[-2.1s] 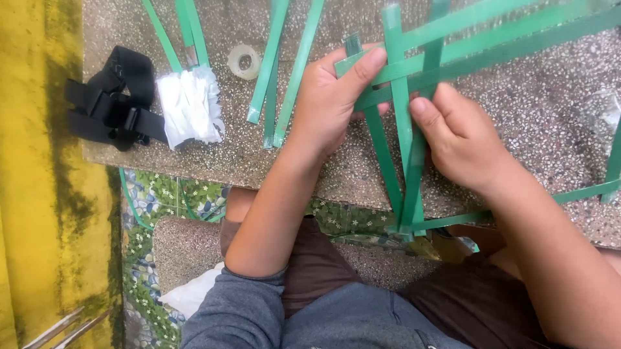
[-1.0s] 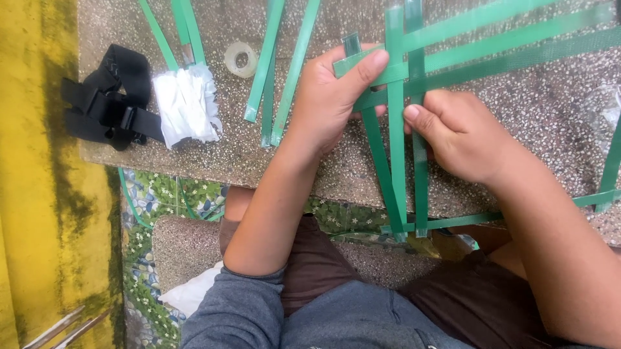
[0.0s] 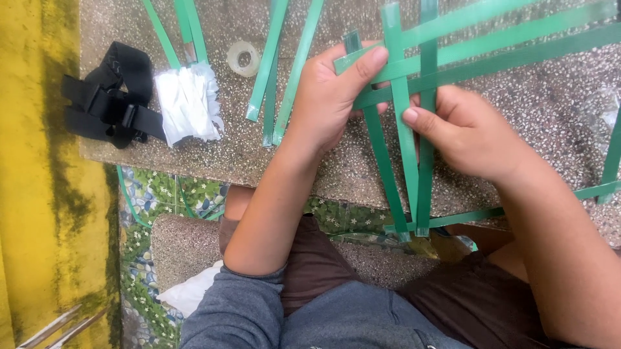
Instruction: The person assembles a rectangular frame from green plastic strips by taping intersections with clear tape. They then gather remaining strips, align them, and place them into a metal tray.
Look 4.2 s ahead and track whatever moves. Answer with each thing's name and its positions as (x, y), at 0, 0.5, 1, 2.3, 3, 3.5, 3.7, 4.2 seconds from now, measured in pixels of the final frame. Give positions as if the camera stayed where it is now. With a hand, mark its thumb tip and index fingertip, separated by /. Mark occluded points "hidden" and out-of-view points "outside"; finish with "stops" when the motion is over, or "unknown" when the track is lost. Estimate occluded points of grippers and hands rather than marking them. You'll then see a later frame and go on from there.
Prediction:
rectangular green strip frame: (493, 114) (493, 113) (483, 111) (476, 108) (472, 111) stops
light green plastic strip: (404, 118) (404, 119) (425, 124) (513, 170) stops
dark green plastic strip: (427, 116) (438, 116) (452, 119) (468, 229) stops
dark green plastic strip: (490, 66) (489, 59) (492, 47) (489, 50) (489, 50) (480, 60) (474, 58) (470, 56)
left hand: (381, 55)/(385, 47) (376, 46)/(384, 42) outside (433, 211)/(450, 192) (443, 167)/(456, 124) (498, 107)/(482, 31) (498, 107)/(482, 31) (506, 95)/(500, 28)
right hand: (405, 112)/(387, 112) (414, 108)/(420, 124) (491, 85)/(481, 82) outside outside (551, 79)/(561, 52) (536, 86)/(547, 72) (534, 88)/(548, 68)

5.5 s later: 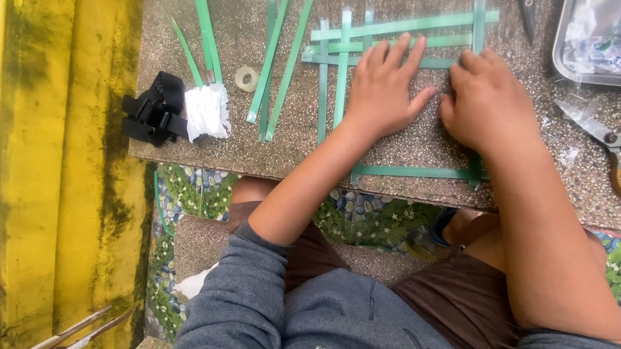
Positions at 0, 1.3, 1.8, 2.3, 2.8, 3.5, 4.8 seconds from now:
left hand: (434, 87)/(422, 37) (354, 21)/(370, 23) (299, 36)/(306, 40) (320, 47)/(303, 38) (335, 64)/(301, 33) (329, 71)/(302, 30) (376, 176)/(365, 133)

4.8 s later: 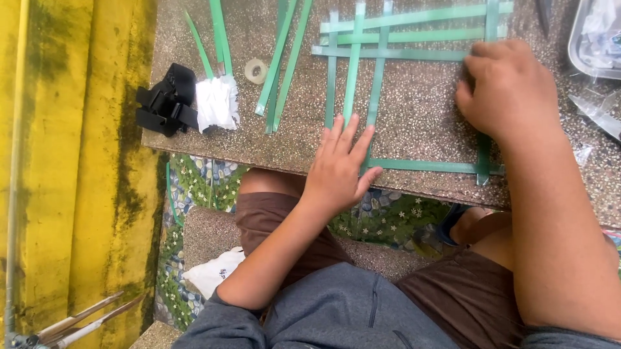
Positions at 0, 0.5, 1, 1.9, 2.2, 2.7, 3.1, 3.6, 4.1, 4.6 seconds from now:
left hand: (382, 169)/(372, 126) (376, 185)/(380, 144) (379, 180)/(386, 155) (387, 181)/(381, 157) (388, 182)/(379, 160) (388, 184)/(379, 164) (386, 184)/(382, 168) (352, 174)/(348, 149) (327, 114)/(311, 83) (358, 64)/outside
right hand: (461, 80)/(465, 71) (458, 84)/(465, 63) (459, 83)/(465, 62) (459, 82)/(465, 66) (459, 83)/(462, 64) (458, 83)/(464, 66) (458, 83)/(463, 62) (476, 63)/(476, 44) (501, 49)/(522, 21) (491, 49)/(518, 17)

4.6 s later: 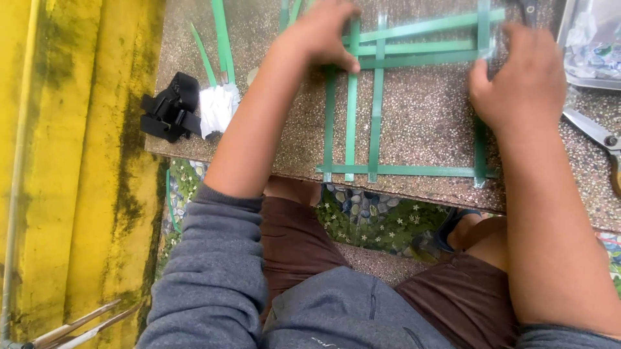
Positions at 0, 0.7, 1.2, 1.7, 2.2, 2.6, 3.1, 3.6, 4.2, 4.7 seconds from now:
rectangular green strip frame: (407, 98) (406, 106) (410, 116) (411, 113) (413, 99) (410, 74) (384, 50) (374, 39) (368, 59) (369, 56)
light green plastic strip: (351, 101) (353, 108) (356, 120) (355, 118) (353, 113) (340, 88) (303, 65) (309, 77) (354, 106) (369, 102)
dark green plastic strip: (376, 99) (379, 106) (381, 119) (383, 116) (379, 112) (368, 78) (335, 85) (349, 149) (350, 184) (350, 184)
light green plastic strip: (409, 47) (406, 54) (406, 64) (407, 61) (408, 46) (405, 12) (358, 53) (331, 63) (347, 79) (365, 66)
dark green plastic strip: (407, 60) (404, 66) (403, 76) (405, 73) (405, 62) (400, 40) (341, 65) (317, 80) (338, 88) (352, 80)
left hand: (356, 73)/(358, 10) (346, 50)/(345, 30) (346, 52)/(347, 41) (327, 103)/(316, 99) (322, 112)/(316, 98) (311, 89)/(315, 75) (269, 74)/(274, 65) (272, 53)/(280, 42) (296, 68)/(287, 49) (293, 64)/(281, 35)
right hand: (481, 59)/(506, 30) (482, 67)/(505, 34) (481, 75)/(504, 39) (488, 71)/(493, 65) (500, 44)/(492, 49) (532, 2)/(521, 8) (519, 31)/(500, 17) (453, 118)/(474, 88) (396, 145)/(410, 118) (398, 145)/(410, 125)

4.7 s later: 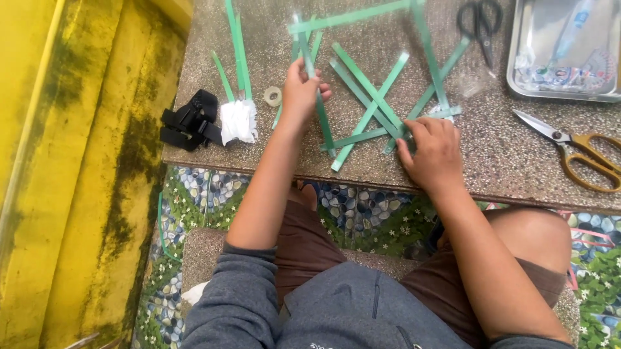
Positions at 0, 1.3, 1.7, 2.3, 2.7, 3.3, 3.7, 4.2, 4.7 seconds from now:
rectangular green strip frame: (374, 73) (385, 68) (345, 81) (381, 136) (406, 152) (395, 159) (436, 90) (392, 138) (397, 115)
light green plastic strip: (372, 111) (325, 21) stops
left hand: (315, 77)/(304, 56) (319, 84)/(325, 52) (260, 102)/(263, 74) (302, 132)/(306, 112) (315, 163)/(311, 143) (309, 187)/(310, 167) (326, 114)/(335, 111) (289, 105)/(311, 92) (302, 115)/(300, 106)
right hand: (399, 141)/(408, 125) (408, 139)/(414, 124) (428, 135)/(427, 109) (460, 181)/(453, 175) (465, 202)/(458, 199) (466, 222)/(456, 214) (509, 158)/(497, 156) (534, 126)/(509, 102) (502, 119)/(503, 116)

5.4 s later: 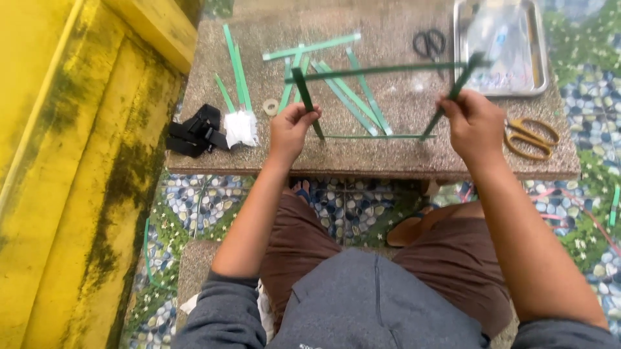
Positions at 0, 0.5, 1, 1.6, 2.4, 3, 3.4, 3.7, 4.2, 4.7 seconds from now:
rectangular green strip frame: (380, 104) (383, 125) (382, 127) (382, 128) (362, 167) (382, 159) (515, 45) (537, 9) (508, 17) (364, 146)
left hand: (318, 112)/(318, 108) (321, 125)/(326, 119) (300, 131)/(310, 127) (317, 138)/(314, 122) (304, 181)/(304, 169) (305, 177)/(309, 167) (301, 188)/(300, 181) (309, 190)/(305, 183) (309, 191)/(306, 188) (275, 172)/(281, 156)
right hand: (439, 99)/(440, 101) (447, 123)/(446, 128) (459, 129)/(457, 123) (445, 140)/(445, 132) (420, 171)/(418, 164) (442, 176)/(441, 170) (523, 104)/(524, 101) (540, 57)/(534, 53) (522, 52)/(521, 49) (425, 160)/(420, 153)

